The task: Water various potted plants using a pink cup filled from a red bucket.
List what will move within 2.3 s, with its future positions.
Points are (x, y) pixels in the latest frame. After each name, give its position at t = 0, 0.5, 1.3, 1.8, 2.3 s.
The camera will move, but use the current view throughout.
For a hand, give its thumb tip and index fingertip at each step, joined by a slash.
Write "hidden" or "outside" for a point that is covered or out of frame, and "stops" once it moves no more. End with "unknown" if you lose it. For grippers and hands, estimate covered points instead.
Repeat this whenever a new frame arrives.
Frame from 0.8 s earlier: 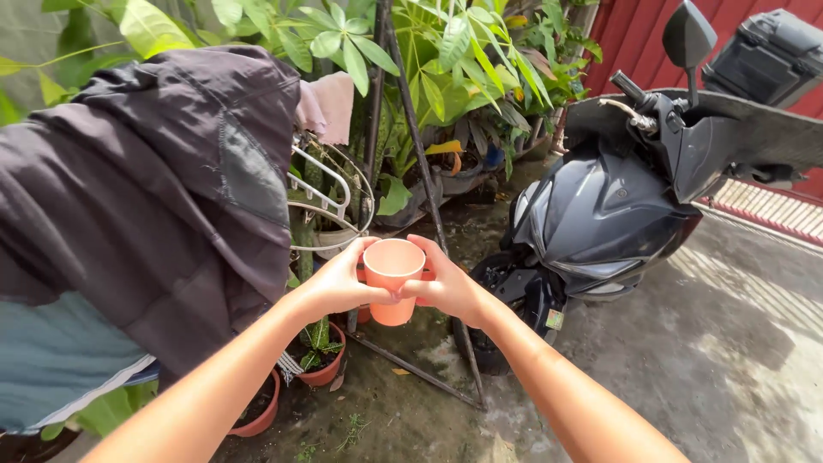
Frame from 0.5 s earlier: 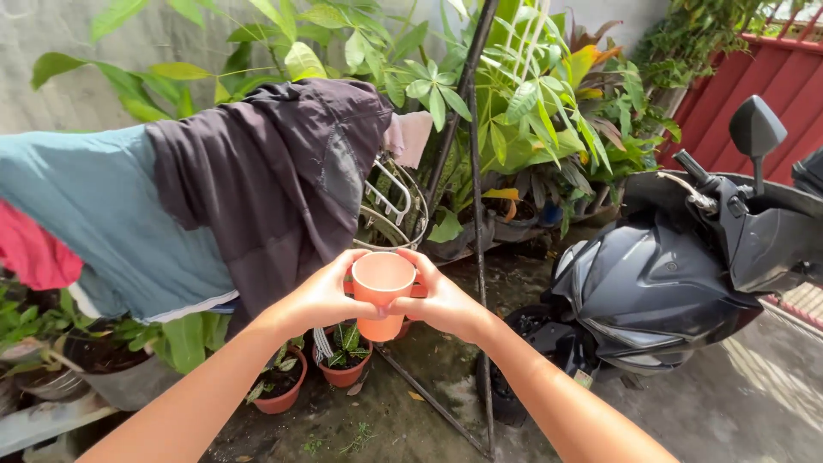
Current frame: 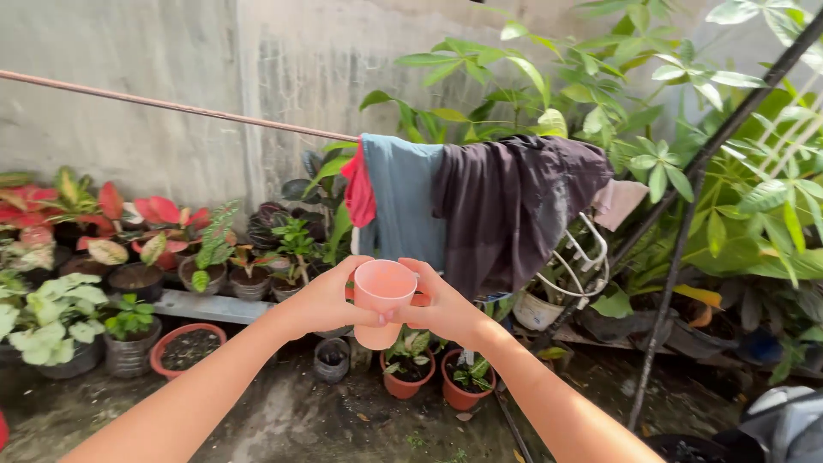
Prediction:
pink plastic cup: (382, 302) (41, 341) outside outside outside
left hand: (383, 324)/(377, 265) (40, 368)/(35, 293) outside outside outside
right hand: (388, 316)/(401, 264) (43, 359)/(70, 283) outside outside outside

